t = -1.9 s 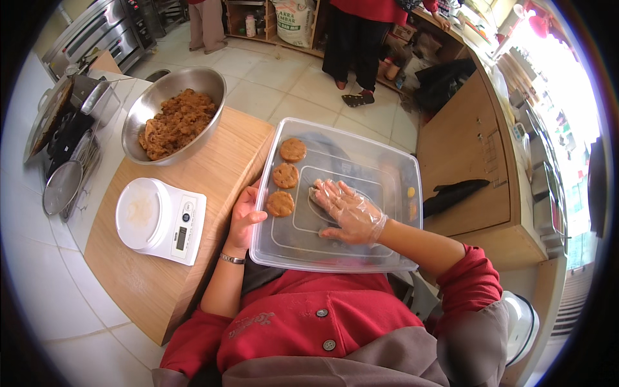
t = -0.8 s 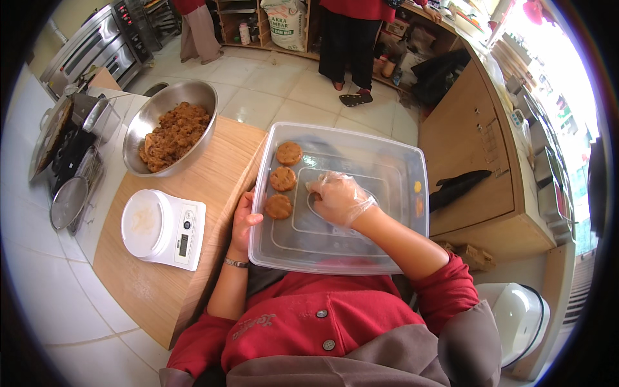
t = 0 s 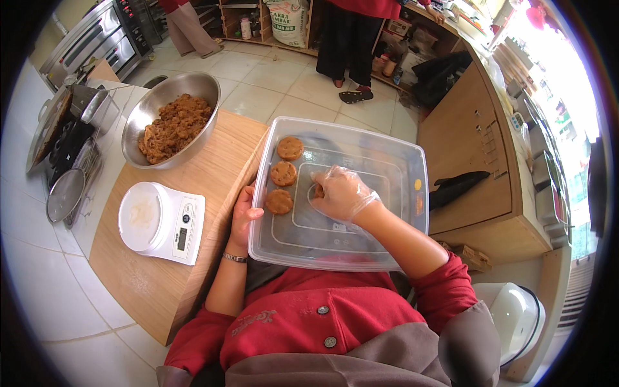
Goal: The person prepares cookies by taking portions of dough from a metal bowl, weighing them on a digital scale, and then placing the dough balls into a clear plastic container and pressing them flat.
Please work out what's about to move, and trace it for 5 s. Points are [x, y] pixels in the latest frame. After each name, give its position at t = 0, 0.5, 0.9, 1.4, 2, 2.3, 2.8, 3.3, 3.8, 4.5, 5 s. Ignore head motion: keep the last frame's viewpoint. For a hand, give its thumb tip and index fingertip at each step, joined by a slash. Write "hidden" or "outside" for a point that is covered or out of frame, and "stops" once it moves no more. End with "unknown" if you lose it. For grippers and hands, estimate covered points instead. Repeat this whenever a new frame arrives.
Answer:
right hand: [322, 193]/[321, 183] [322, 197]/[316, 184] [320, 193]/[316, 183] [320, 192]/[314, 179] [335, 227]/[324, 180] [324, 237]/[313, 195] [328, 206]/[323, 171] [318, 208]/[316, 181] [343, 196]/[328, 176] [328, 192]/[313, 191] [347, 190]/[327, 182]

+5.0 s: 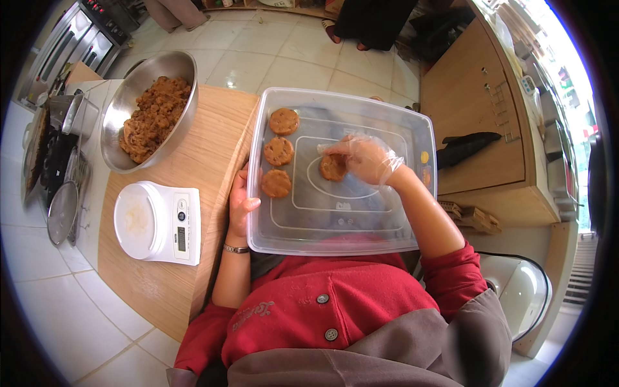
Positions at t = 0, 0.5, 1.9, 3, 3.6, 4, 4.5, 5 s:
clear plastic container: [343, 173] [342, 172] [340, 172] [333, 173] stops
round cookie dough patty: [334, 167] [322, 188] [320, 196] [282, 220] stops
right hand: [353, 157]/[330, 149] [338, 185]/[318, 167] [330, 206]/[312, 177] [297, 232]/[290, 200] [304, 229]/[282, 204] [306, 232]/[272, 228] [303, 235]/[273, 227] [312, 203]/[280, 190]

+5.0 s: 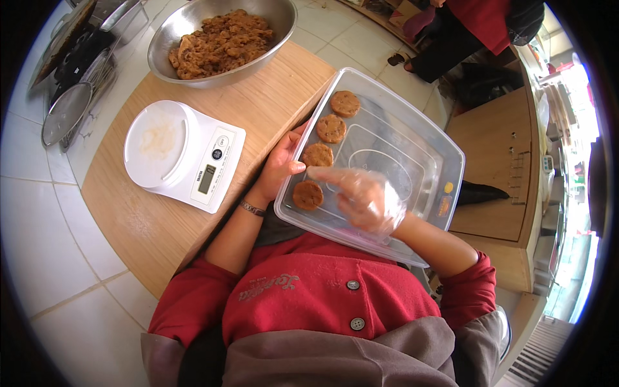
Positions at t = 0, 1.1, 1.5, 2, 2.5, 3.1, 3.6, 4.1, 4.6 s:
right hand: [347, 190]/[325, 166] [344, 209]/[327, 197] [341, 213]/[323, 203] [362, 175]/[358, 153] [336, 173]/[321, 147] [343, 162]/[334, 149] [319, 158]/[315, 146] [315, 168]/[310, 162] [347, 168]/[340, 152]

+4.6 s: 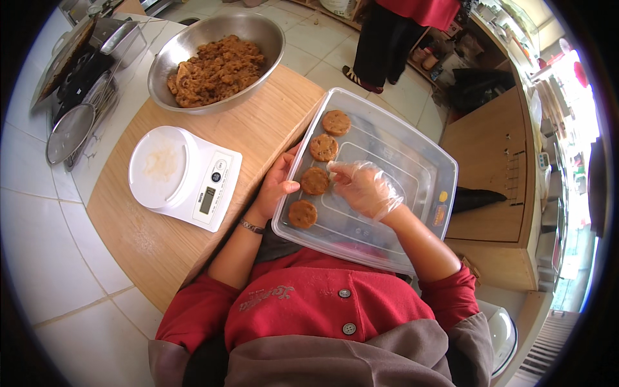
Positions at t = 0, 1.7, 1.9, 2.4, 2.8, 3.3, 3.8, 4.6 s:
clear plastic container: [368, 183] [367, 185] [367, 184] [367, 184] [367, 185] [353, 181] [348, 188] [345, 181]
left hand: [297, 185]/[301, 161] [298, 186]/[300, 165] [297, 185]/[298, 166] [296, 186]/[298, 167] [297, 186]/[300, 164] [296, 186]/[301, 163] [307, 191]/[314, 156] [304, 189]/[311, 160]
right hand: [340, 185]/[333, 169] [354, 135]/[351, 120] [351, 132]/[346, 116] [341, 136]/[336, 114] [339, 138]/[323, 128] [327, 51]/[315, 44] [237, 103]/[233, 74] [229, 88]/[224, 70]

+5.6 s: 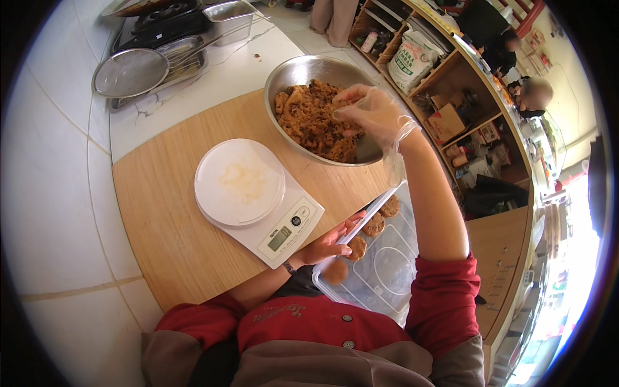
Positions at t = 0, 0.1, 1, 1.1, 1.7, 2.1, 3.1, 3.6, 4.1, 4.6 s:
rough lump of cookie dough: [350, 112] [348, 115] [357, 104] [357, 102] [255, 186] [240, 181] stops
right hand: [336, 113]/[337, 106] [338, 121]/[335, 111] [345, 108]/[345, 104] [345, 107]/[348, 104] [265, 193]/[240, 166] [319, 121]/[310, 107] [345, 139]/[348, 130] [352, 129]/[351, 129] [353, 150]/[348, 140] [320, 119]/[308, 109]

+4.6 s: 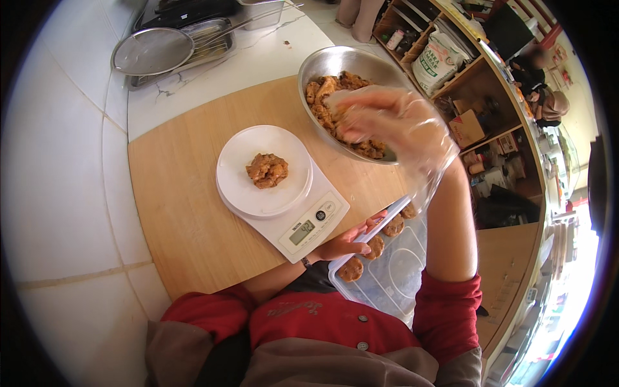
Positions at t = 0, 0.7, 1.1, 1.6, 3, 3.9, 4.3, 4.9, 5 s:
clear plastic container: [395, 265] [394, 263] [394, 263] [406, 256] [406, 254] [407, 267] [402, 266] [411, 268] [416, 271]
rough lump of cookie dough: [267, 170] [267, 170] [267, 170] [267, 170] [247, 162] [430, 261] stops
left hand: [367, 251]/[382, 218] [366, 251]/[380, 224] [368, 251]/[380, 229] [363, 250]/[376, 222] [362, 247]/[372, 220] [354, 237]/[362, 216] [385, 262]/[393, 231] [496, 368]/[511, 360] [493, 367]/[505, 361]
right hand: [354, 113]/[341, 101] [365, 103]/[361, 96] [373, 149]/[369, 134] [271, 194]/[245, 167] [248, 166]/[235, 145] [384, 272]/[385, 267] [344, 292]/[343, 289] [350, 299]/[344, 291] [358, 297]/[350, 287]

